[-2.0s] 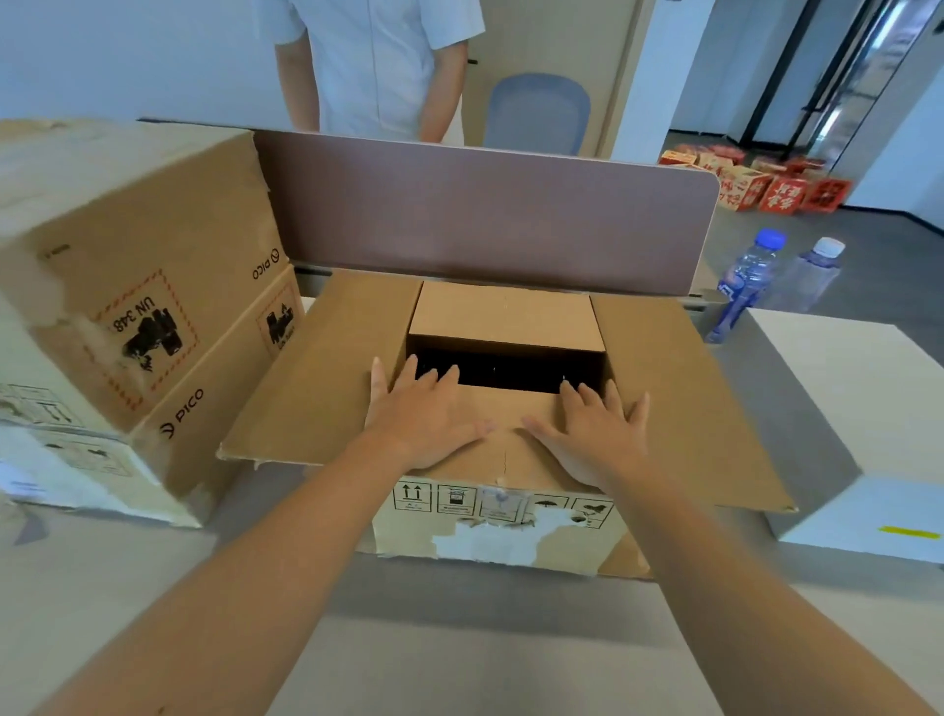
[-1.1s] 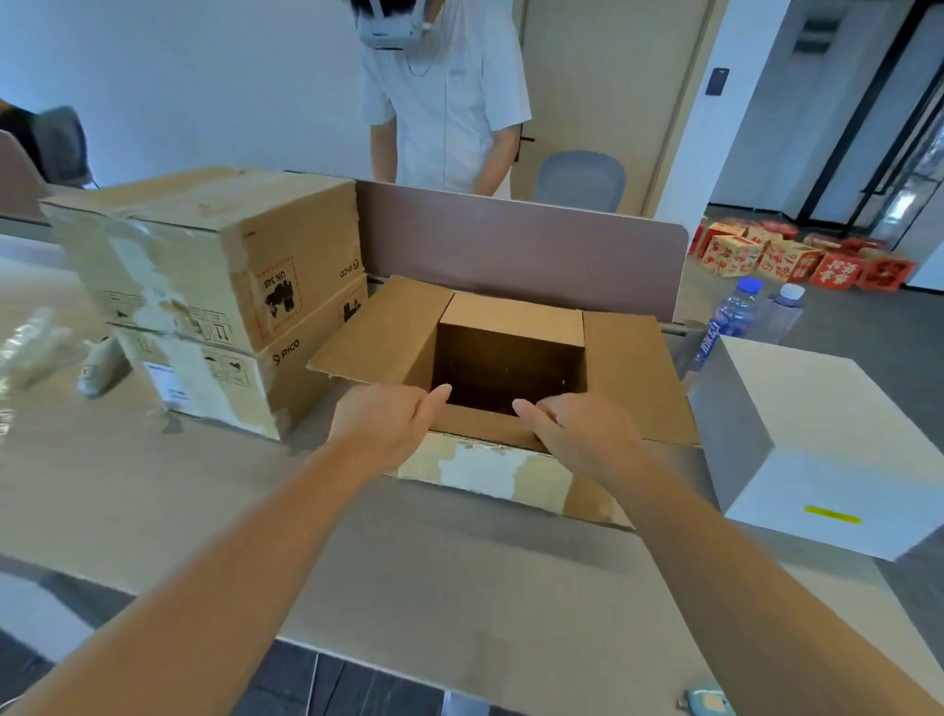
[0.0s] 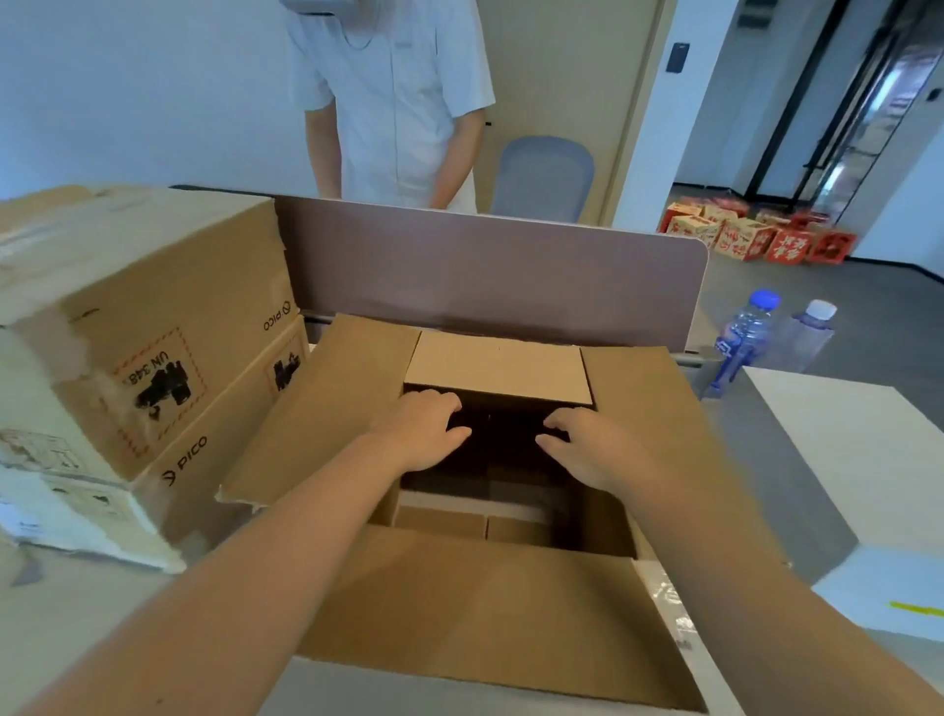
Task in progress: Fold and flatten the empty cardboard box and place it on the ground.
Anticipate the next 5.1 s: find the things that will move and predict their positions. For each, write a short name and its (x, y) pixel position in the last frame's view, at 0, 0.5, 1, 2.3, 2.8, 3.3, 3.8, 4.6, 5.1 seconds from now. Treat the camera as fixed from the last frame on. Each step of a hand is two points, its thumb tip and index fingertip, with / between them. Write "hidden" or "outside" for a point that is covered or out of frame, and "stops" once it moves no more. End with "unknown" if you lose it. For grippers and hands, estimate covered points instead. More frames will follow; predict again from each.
empty brown cardboard box with loose flaps: (494, 509) (493, 479) (492, 447) (466, 525) (486, 622) (473, 629) (468, 541) (637, 469) (662, 358)
left hand: (470, 421)/(463, 396) (469, 369)/(459, 322) (455, 354)/(436, 308) (430, 441)/(414, 393) outside/(368, 710) (267, 689)/(225, 611) (317, 591)/(321, 583) (359, 363)/(384, 422) (461, 373)/(337, 377)
right hand: (535, 432)/(538, 411) (542, 377)/(563, 336) (543, 355)/(573, 311) (517, 429)/(536, 400) outside/(470, 711) outside/(589, 682) (587, 651)/(572, 629) (925, 283)/(876, 239) unknown

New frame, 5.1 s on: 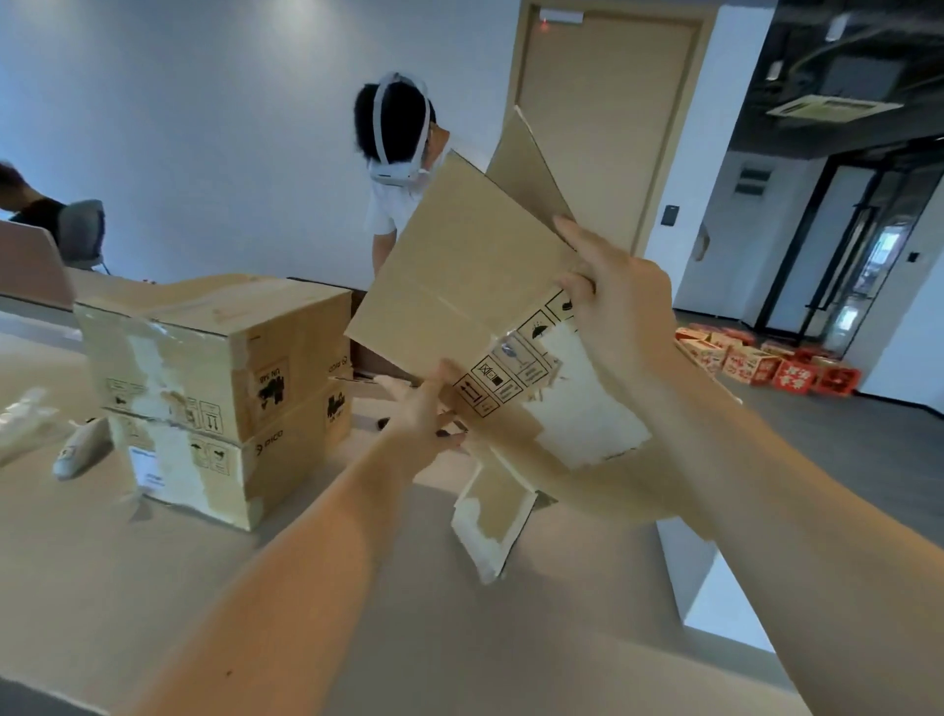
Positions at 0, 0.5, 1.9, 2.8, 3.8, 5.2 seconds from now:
empty brown cardboard box with loose flaps: (524, 362) (566, 342) (414, 615) (415, 620) (428, 591) outside
left hand: (444, 367)/(386, 372) (380, 248)/(442, 274) (389, 548)/(391, 514) (371, 517)/(342, 489) (363, 480)/(331, 482) unknown
right hand: (564, 259)/(563, 191) (550, 274)/(550, 249) (445, 553)/(462, 528) (505, 572)/(554, 571) (538, 546)/(543, 568) outside

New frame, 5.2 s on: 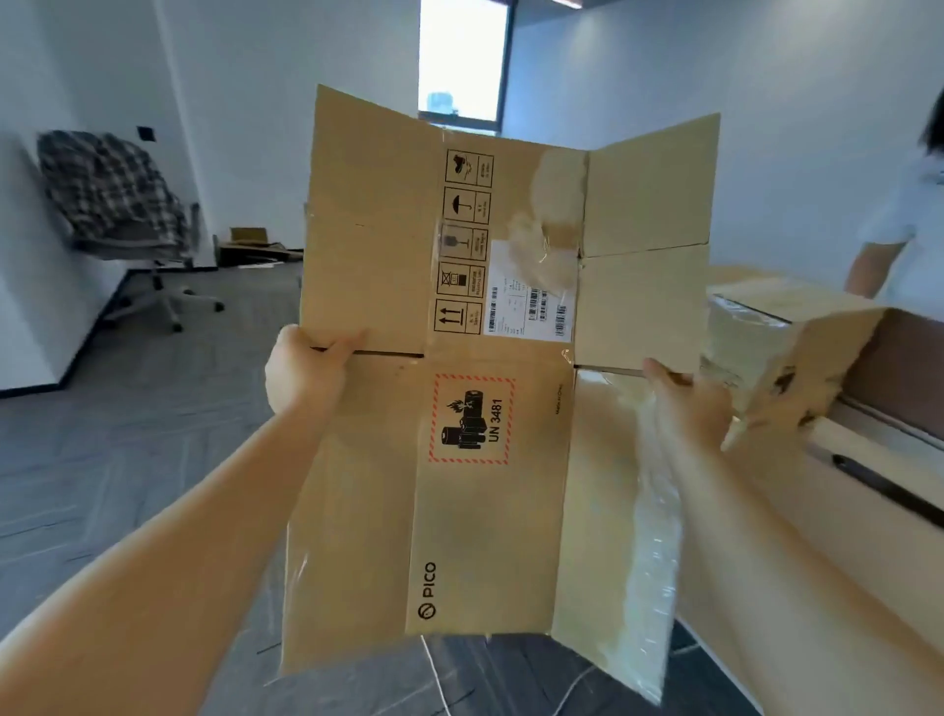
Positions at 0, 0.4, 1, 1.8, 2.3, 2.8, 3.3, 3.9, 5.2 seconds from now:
empty brown cardboard box with loose flaps: (499, 384) (135, 318) outside outside outside outside outside outside outside
left hand: (355, 322)/(320, 338) outside outside outside outside outside outside outside outside
right hand: (651, 355)/(654, 370) (319, 292)/(338, 312) (116, 220)/(134, 237) outside outside outside outside outside/(3, 412) outside

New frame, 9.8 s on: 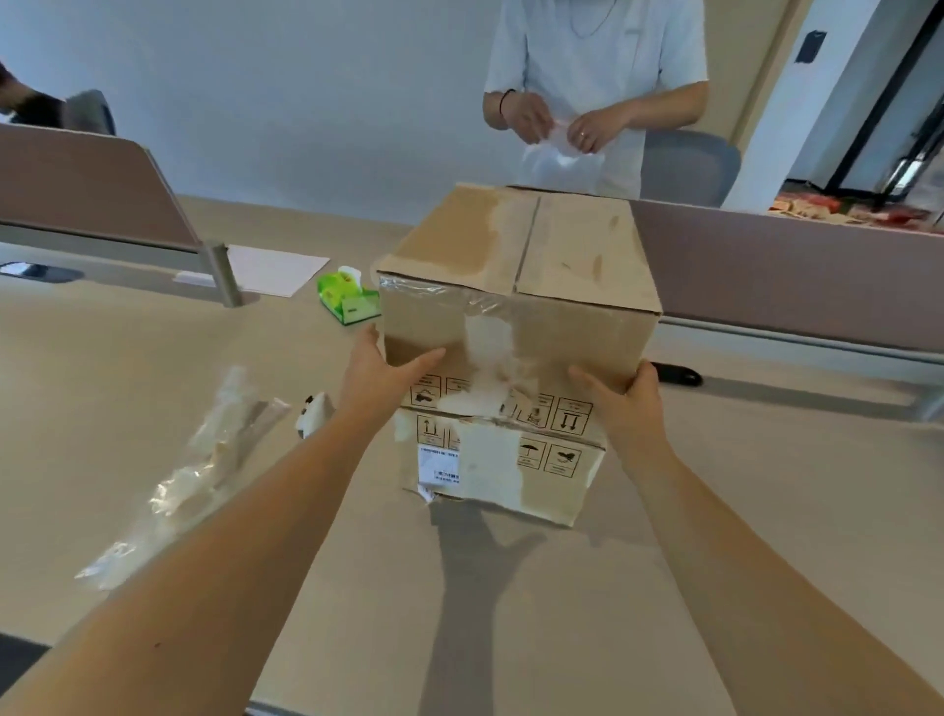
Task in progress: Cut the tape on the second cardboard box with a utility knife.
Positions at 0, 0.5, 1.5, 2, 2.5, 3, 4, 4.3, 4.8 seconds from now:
taped brown cardboard box: (516, 303) (524, 306) (838, 396) (834, 540) (796, 505) (787, 505) (698, 480) stops
left hand: (441, 347)/(386, 321) (451, 324)/(420, 314) (826, 381)/(748, 377) (880, 558)/(795, 546) (795, 594)/(762, 568) (780, 625)/(752, 594) outside outside outside
right hand: (567, 370)/(610, 351) (568, 344)/(598, 338) outside outside outside outside outside outside outside

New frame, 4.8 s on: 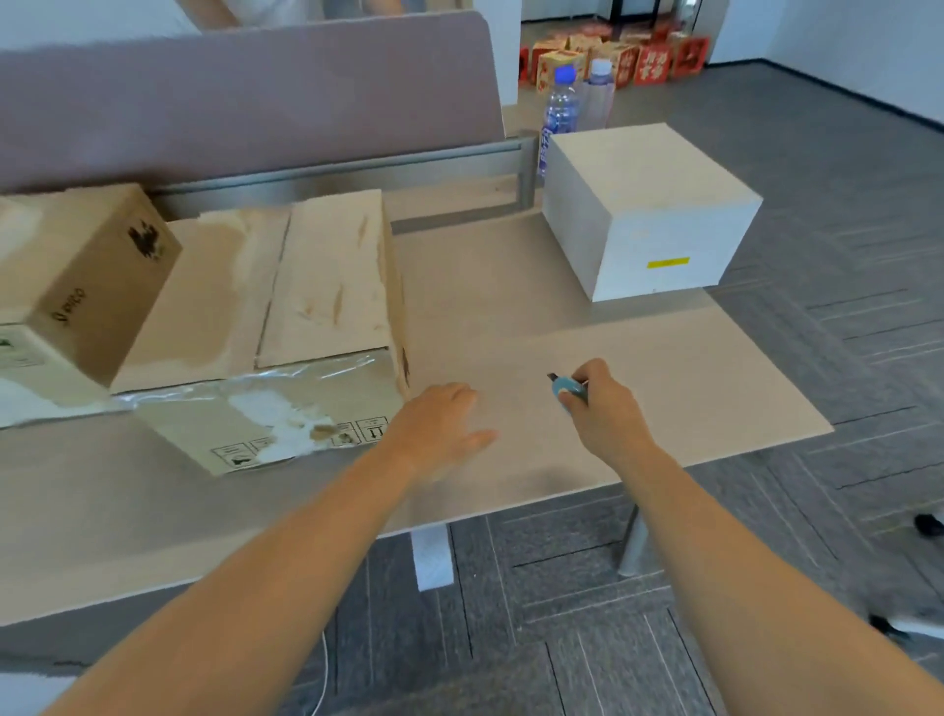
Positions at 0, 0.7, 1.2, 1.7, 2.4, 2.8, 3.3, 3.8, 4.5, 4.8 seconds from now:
taped brown cardboard box: (273, 325) (330, 324) (358, 314) (366, 299) (370, 305) (366, 301) (364, 301) (363, 299) (394, 334) (426, 348)
small light blue utility knife: (568, 388) (413, 370) (473, 331) (493, 300) (461, 290) (449, 299) (443, 313) (433, 328) (539, 264) (423, 244)
left hand: (496, 425)/(482, 385) (289, 379)/(297, 307) (380, 326)/(369, 277) (444, 272)/(408, 252) (418, 280)/(430, 248) (421, 278)/(432, 248) (420, 277)/(431, 249) (420, 277)/(430, 251) (482, 258)/(466, 241) (329, 248)/(314, 224)
right hand: (562, 385)/(573, 385) (402, 360)/(412, 357) (464, 318)/(468, 318) (488, 284)/(488, 287) (463, 274)/(452, 282) (447, 284)/(435, 290) (440, 294)/(429, 303) (428, 311)/(417, 318) (530, 246)/(530, 244) (408, 228)/(419, 224)

